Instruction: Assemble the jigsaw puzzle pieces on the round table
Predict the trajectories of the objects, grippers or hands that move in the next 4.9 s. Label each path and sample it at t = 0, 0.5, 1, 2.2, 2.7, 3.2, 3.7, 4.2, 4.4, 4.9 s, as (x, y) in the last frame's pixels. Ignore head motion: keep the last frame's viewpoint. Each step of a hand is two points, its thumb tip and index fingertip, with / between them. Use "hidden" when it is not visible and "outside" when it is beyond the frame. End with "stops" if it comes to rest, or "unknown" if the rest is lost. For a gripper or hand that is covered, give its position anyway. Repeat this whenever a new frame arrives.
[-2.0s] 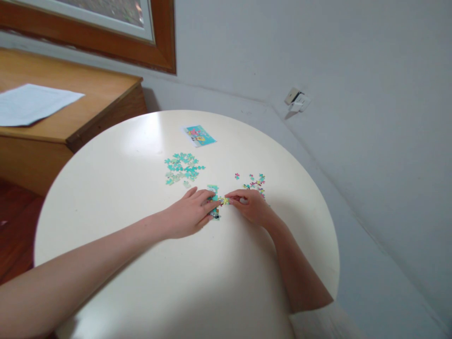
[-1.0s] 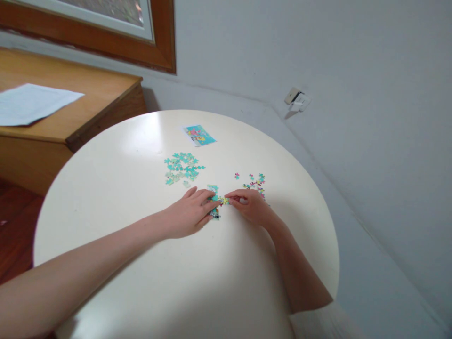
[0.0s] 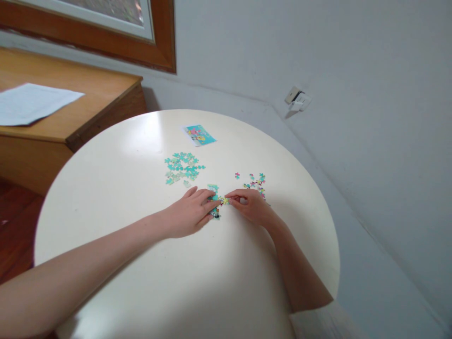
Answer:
left hand: (211, 215)/(222, 204) (212, 215)/(222, 204) (212, 215)/(222, 204) (211, 215)/(222, 204) (212, 215)/(222, 205) (212, 214)/(222, 204) (212, 214)/(222, 204) (212, 210)/(220, 202) (212, 208)/(221, 202) (212, 206)/(220, 202)
right hand: (230, 200)/(224, 200) (230, 200)/(224, 200) (230, 200)/(224, 200) (228, 201)/(224, 199) (228, 201)/(225, 202) (229, 201)/(226, 204) (229, 201)/(227, 204) (231, 199)/(227, 200) (231, 197)/(228, 198) (238, 189)/(234, 190)

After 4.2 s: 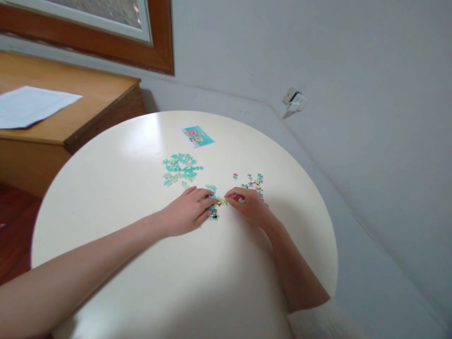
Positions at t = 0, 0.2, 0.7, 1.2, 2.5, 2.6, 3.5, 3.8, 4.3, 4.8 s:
left hand: (211, 211)/(218, 202) (210, 208)/(219, 203) (210, 207)/(219, 203) (207, 200)/(214, 200) (205, 200)/(212, 201) (206, 200)/(213, 201) (206, 200)/(213, 201) (206, 200)/(212, 203) (205, 200)/(212, 202) (201, 195)/(208, 198)
right hand: (229, 199)/(225, 201) (229, 197)/(226, 198) (236, 190)/(232, 190) (261, 185)/(255, 183) (255, 184)/(253, 181) stops

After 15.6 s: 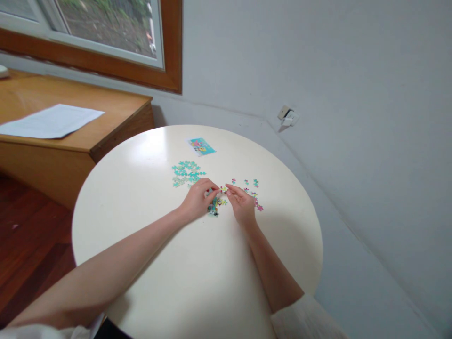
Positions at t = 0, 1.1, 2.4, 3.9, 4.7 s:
yellow jigsaw piece with black tips: (224, 189) (224, 192) (223, 197) (220, 205) (220, 206)
left hand: (218, 190)/(219, 193) (219, 192)/(219, 196) (214, 193)/(214, 197) (213, 201)/(206, 206) (213, 202)/(206, 207)
right hand: (227, 191)/(224, 186) (226, 192)/(223, 189) (224, 197)/(223, 195) (222, 204)/(219, 205) (220, 205)/(219, 206)

